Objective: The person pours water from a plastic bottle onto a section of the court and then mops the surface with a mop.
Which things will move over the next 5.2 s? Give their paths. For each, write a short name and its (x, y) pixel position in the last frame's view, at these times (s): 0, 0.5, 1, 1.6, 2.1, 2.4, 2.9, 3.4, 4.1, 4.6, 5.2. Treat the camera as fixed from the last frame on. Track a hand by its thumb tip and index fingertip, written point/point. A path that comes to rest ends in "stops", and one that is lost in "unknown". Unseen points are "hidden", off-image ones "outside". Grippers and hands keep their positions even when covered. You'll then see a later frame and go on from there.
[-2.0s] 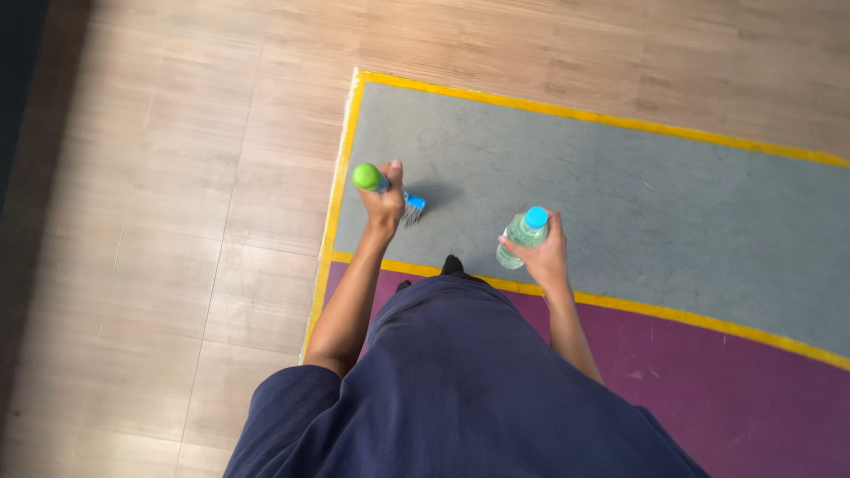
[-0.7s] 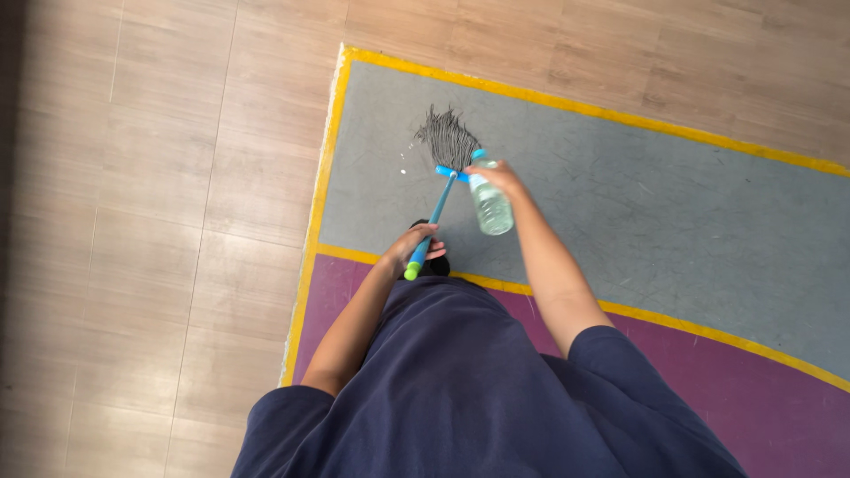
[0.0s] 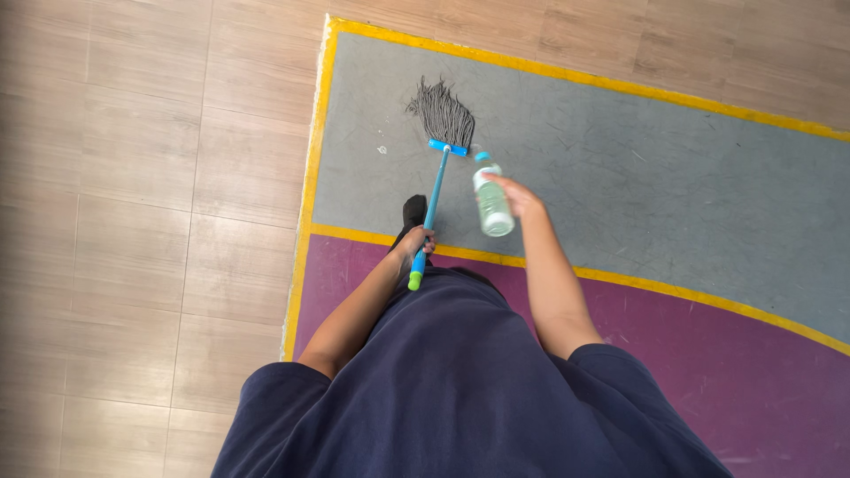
blue-handled string mop: (436, 194) (434, 240) (415, 308) (390, 388) (403, 442) outside outside outside outside outside outside
clear plastic bottle with blue cap: (491, 198) (518, 268) (482, 313) (499, 394) outside outside outside outside outside outside outside
left hand: (438, 230)/(434, 229) (439, 289)/(433, 272) (417, 350)/(415, 344) (392, 422)/(389, 417) (407, 474)/(403, 470) outside outside outside outside outside outside
right hand: (481, 171)/(475, 183) (520, 239)/(502, 249) (484, 298)/(466, 301) (506, 382)/(489, 376) (428, 477)/(426, 470) outside outside outside outside outside outside

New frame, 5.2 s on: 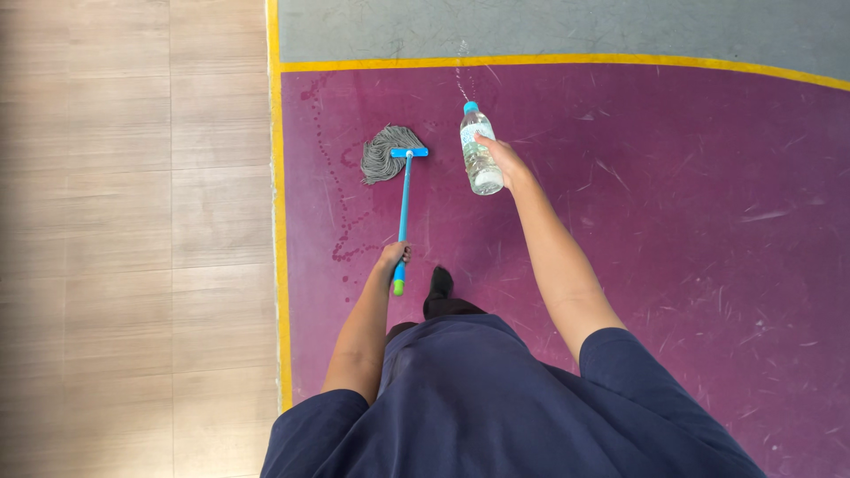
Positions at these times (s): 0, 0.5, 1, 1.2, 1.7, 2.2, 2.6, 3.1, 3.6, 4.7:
blue-handled string mop: (405, 199) (383, 267) (385, 334) (392, 363) (398, 449) outside outside outside outside outside
clear plastic bottle with blue cap: (479, 150) (487, 284) (423, 349) (445, 381) (532, 460) outside outside outside outside outside
left hand: (414, 239)/(412, 241) (392, 321)/(388, 321) (399, 388)/(395, 384) (406, 413)/(401, 409) outside outside outside outside outside outside
right hand: (476, 137)/(474, 144) (482, 262)/(474, 266) (410, 340)/(412, 337) (432, 373)/(433, 367) (534, 448)/(532, 443) outside outside outside outside outside

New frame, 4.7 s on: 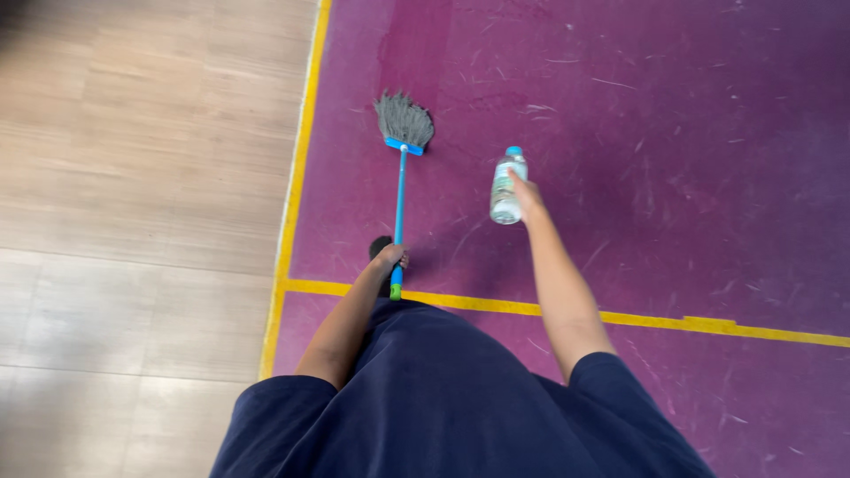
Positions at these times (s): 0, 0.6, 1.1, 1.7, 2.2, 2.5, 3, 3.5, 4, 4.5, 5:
blue-handled string mop: (401, 194) (409, 276) (398, 327) (378, 392) (392, 424) (394, 423) (384, 422) (357, 429) (359, 435) (373, 403) (389, 395)
clear plastic bottle with blue cap: (509, 187) (532, 285) (446, 325) (502, 422) (413, 455) (458, 456) (508, 451) (499, 452) (540, 426) (512, 388) (484, 353)
left hand: (416, 243)/(410, 247) (420, 317)/(414, 324) (409, 368)/(403, 374) (388, 437)/(384, 442) (408, 464)/(407, 457) (400, 466)/(412, 450) (393, 465)/(390, 453) (367, 421)/(367, 419) (365, 370)/(357, 375) (383, 371)/(380, 379) (403, 377)/(398, 383)
right hand: (507, 167)/(503, 177) (532, 262)/(516, 266) (439, 310)/(437, 307) (496, 398)/(497, 393) (403, 434)/(404, 420) (447, 434)/(449, 422) (500, 428)/(506, 418) (491, 438)/(510, 418) (525, 414)/(555, 398) (500, 390)/(522, 380) (476, 360)/(490, 354)

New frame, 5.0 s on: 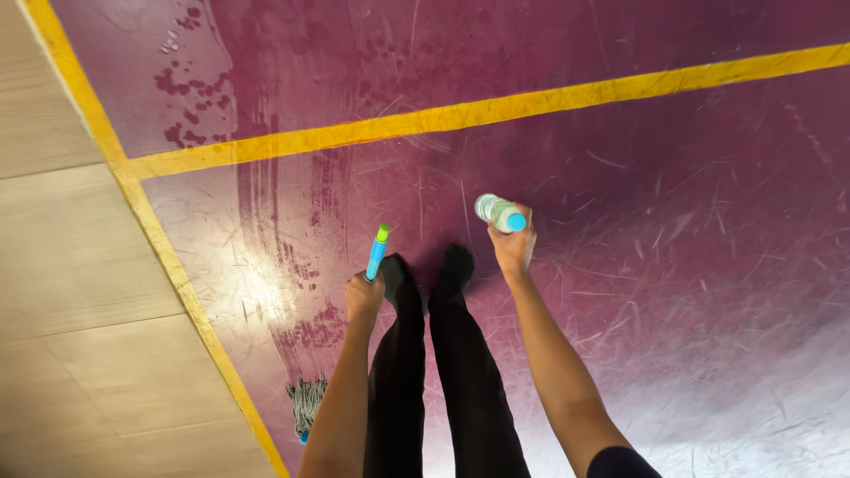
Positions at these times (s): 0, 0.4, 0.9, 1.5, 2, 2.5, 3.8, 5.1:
blue-handled string mop: (361, 300) (368, 289) (361, 301) (330, 374) outside hidden hidden hidden
left hand: (377, 269)/(374, 278) (384, 263)/(380, 275) (377, 271)/(372, 286) (343, 321)/(337, 336) (189, 439)/(214, 449) outside unknown
right hand: (489, 221)/(513, 205) (482, 212)/(504, 194) (489, 224)/(522, 198) (501, 310)/(547, 259) outside unknown

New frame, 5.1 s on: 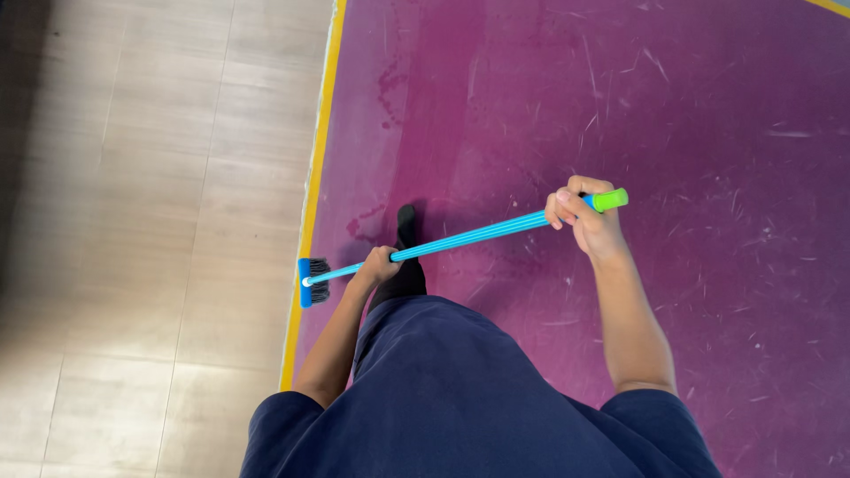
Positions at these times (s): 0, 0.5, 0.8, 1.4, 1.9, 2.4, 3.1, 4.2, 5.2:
blue-handled string mop: (412, 252) (428, 104) (441, 9) outside outside outside outside outside outside
left hand: (404, 256)/(400, 257) (421, 142)/(419, 140) (426, 61)/(423, 66) outside outside outside outside outside outside
right hand: (560, 196)/(583, 216) (584, 4)/(596, 29) outside outside outside outside outside outside outside

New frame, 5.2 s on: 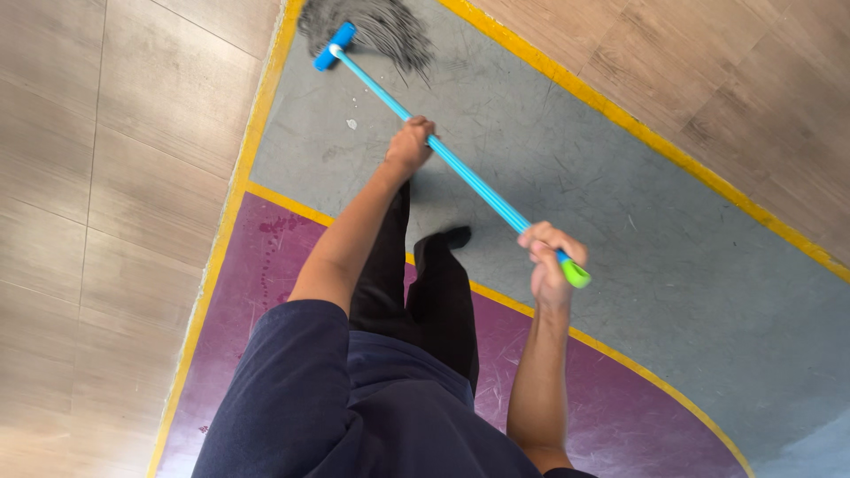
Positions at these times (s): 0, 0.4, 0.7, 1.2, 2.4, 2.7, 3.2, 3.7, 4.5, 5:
blue-handled string mop: (430, 139) (455, 189) (556, 267) (426, 219) (554, 268) (465, 169) (494, 163) (535, 223) (428, 265) (508, 359)
left hand: (436, 141)/(431, 137) (448, 176)/(459, 165) (562, 257)/(556, 249) (421, 204)/(422, 195) (542, 247)/(551, 248) (455, 146)/(467, 131) (486, 142)/(506, 128) (546, 227)/(538, 221) (425, 227)/(437, 222) (517, 335)/(520, 325)
right hand: (535, 246)/(542, 261) (545, 310)/(554, 321) (691, 432)/(679, 453) (534, 321)/(530, 323) (660, 435)/(650, 445) (573, 291)/(569, 306) (579, 305)/(571, 315) (656, 396)/(647, 420) (484, 396)/(478, 398) outside

